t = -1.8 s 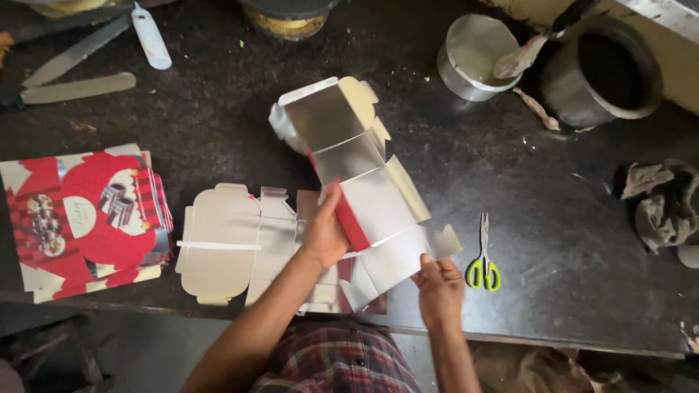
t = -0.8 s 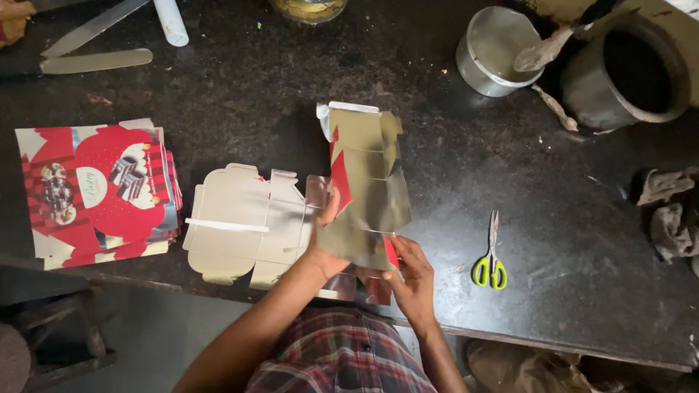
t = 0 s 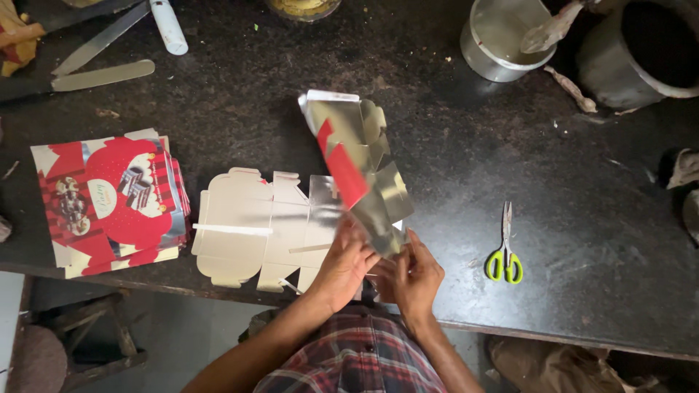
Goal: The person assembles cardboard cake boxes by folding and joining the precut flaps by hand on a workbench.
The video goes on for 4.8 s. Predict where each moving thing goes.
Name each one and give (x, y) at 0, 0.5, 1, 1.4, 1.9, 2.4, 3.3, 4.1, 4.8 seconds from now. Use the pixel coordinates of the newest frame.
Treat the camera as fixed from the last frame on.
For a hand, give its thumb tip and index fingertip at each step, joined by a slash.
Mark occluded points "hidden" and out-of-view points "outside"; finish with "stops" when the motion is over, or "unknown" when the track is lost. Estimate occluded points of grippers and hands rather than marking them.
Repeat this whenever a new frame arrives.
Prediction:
red and silver cake box blank: (360, 175) (355, 187) (384, 171) (399, 194) (412, 218) (432, 235) (540, 236) (465, 253) (356, 254)
left hand: (343, 229)/(364, 216) (301, 229)/(357, 210) (363, 233)/(366, 215) (366, 253)/(369, 225) (372, 300)/(355, 244) (351, 253)/(363, 239) (486, 262)/(459, 219) (398, 237)/(398, 223) (317, 217)/(311, 188)
right hand: (405, 251)/(410, 229) (408, 247)/(411, 227) (386, 262)/(394, 231) (496, 259)/(486, 229) (436, 211)/(434, 206) (463, 239)/(469, 236) (508, 233)/(517, 225) (470, 227)/(466, 214) (449, 185)/(421, 155)

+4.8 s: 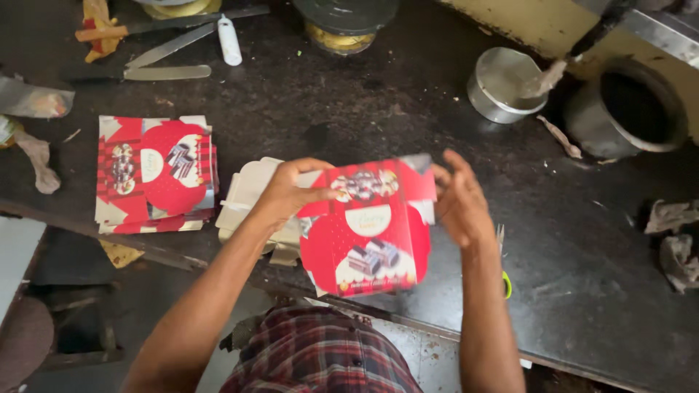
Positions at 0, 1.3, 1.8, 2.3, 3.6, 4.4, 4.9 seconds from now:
red and silver cake box blank: (367, 226) (305, 230) (233, 174) (185, 156) (171, 169) stops
red and silver cake box blank: (249, 202) (249, 202) (249, 202) (249, 202) (290, 170) (336, 152) (567, 221)
left hand: (338, 196)/(336, 173) (263, 226)/(261, 210) (204, 174)/(182, 150) (162, 163)/(129, 138) (204, 176)/(193, 163) (304, 229)/(278, 161) (473, 253)/(471, 233)
right hand: (453, 182)/(432, 159) (351, 211)/(350, 205) (272, 174)/(278, 158) (217, 161)/(227, 127) (269, 265)/(270, 246) (416, 205)/(416, 202) (481, 249)/(464, 235)

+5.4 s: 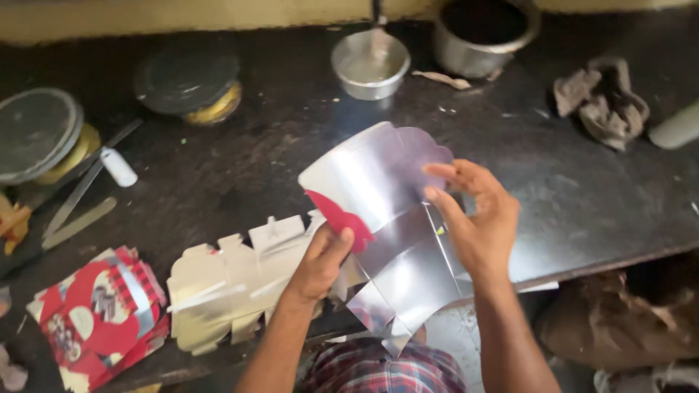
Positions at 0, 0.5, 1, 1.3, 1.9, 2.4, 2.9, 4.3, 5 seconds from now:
red and silver cake box blank: (395, 224) (449, 211) (422, 193) (427, 210) (424, 200) (413, 181) (400, 183) (390, 179) (405, 199)
left hand: (347, 230)/(362, 236) (397, 212)/(409, 199) (355, 204)/(393, 196) (388, 234)/(398, 219) (410, 211)/(417, 194) (346, 207)/(388, 195) (400, 213)/(397, 212) (404, 231)/(405, 232) (392, 243)/(398, 245)
right hand: (430, 191)/(448, 166) (438, 206)/(445, 183) (463, 180)/(464, 184) (458, 183)/(459, 186) (423, 221)/(428, 188) (460, 208)/(461, 212) (453, 211)/(457, 206) (436, 252)/(435, 227) (439, 275)/(449, 230)

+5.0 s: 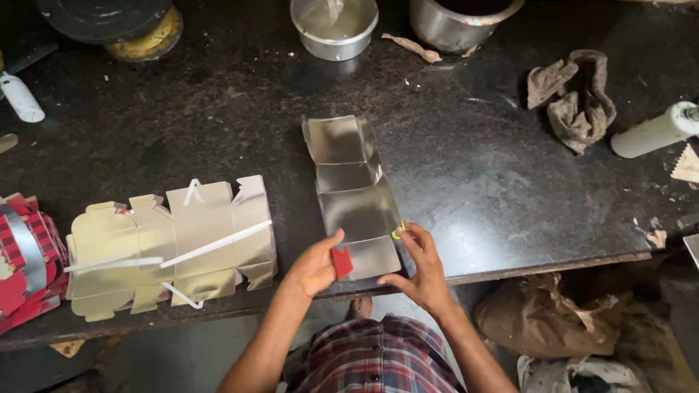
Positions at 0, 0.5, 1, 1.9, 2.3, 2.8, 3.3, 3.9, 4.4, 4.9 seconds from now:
red and silver cake box blank: (352, 196) (360, 206) (370, 212) (390, 231) (387, 250) (397, 250) (396, 256) (386, 270) (351, 245) (318, 263)
left hand: (340, 239)/(348, 241) (328, 260)/(326, 259) (336, 249)/(335, 246) (342, 258)/(348, 255) (367, 245)/(363, 233) (358, 274)/(377, 273) (361, 273)/(363, 256) (339, 289)/(351, 269) (334, 263)/(331, 240) (306, 281)/(308, 263)
right hand: (382, 281)/(396, 234) (397, 293)/(400, 258) (405, 283)/(403, 277) (389, 302)/(380, 287) (394, 329)/(385, 319) (391, 227)/(395, 214) (409, 241)/(409, 212) (419, 263)/(415, 233) (401, 221)/(397, 207) (359, 225)/(357, 205)

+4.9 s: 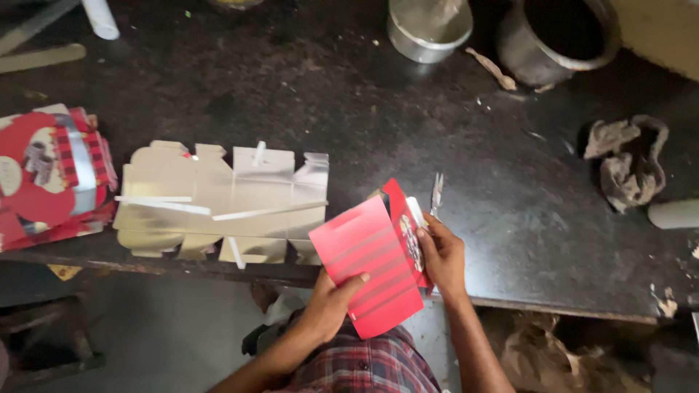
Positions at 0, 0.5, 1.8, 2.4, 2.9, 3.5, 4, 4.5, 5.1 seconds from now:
red and silver cake box blank: (374, 260) (333, 251) (189, 208) (188, 214) (170, 204) (203, 219) (180, 235) (176, 205) (177, 202)
left hand: (363, 276)/(364, 258) (325, 275)/(327, 262) (153, 220)/(148, 204) (146, 227)/(147, 214) (120, 215)/(120, 200) (177, 247)/(189, 234) (105, 233)/(188, 199) (137, 217)/(129, 187) (146, 202)/(112, 179)
right hand: (420, 232)/(421, 212) (386, 211)/(383, 209) (247, 205)/(249, 188) (242, 185)/(246, 192) (248, 204)/(245, 196) (257, 192)/(256, 184) (238, 190)/(239, 185) (243, 181)/(243, 180) (248, 181)/(256, 170)

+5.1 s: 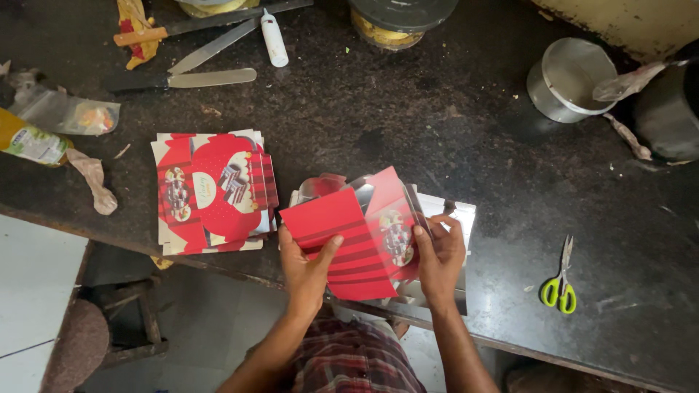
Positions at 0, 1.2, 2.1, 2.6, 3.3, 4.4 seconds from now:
red and silver cake box blank: (352, 238) (330, 227) (223, 201) (225, 194) (213, 190) (213, 190)
red and silver cake box blank: (426, 218) (426, 218) (426, 218) (426, 218) (374, 249) (363, 243)
left hand: (337, 238)/(304, 210) (295, 233)/(285, 211) (205, 215)/(156, 190) (199, 198)/(158, 175) (255, 171)/(216, 150) (241, 162)/(211, 144)
right hand: (418, 229)/(424, 219) (389, 227)/(373, 223) (271, 202)/(263, 205) (351, 254)/(339, 234) (327, 308)/(323, 272) (356, 280)/(349, 275)

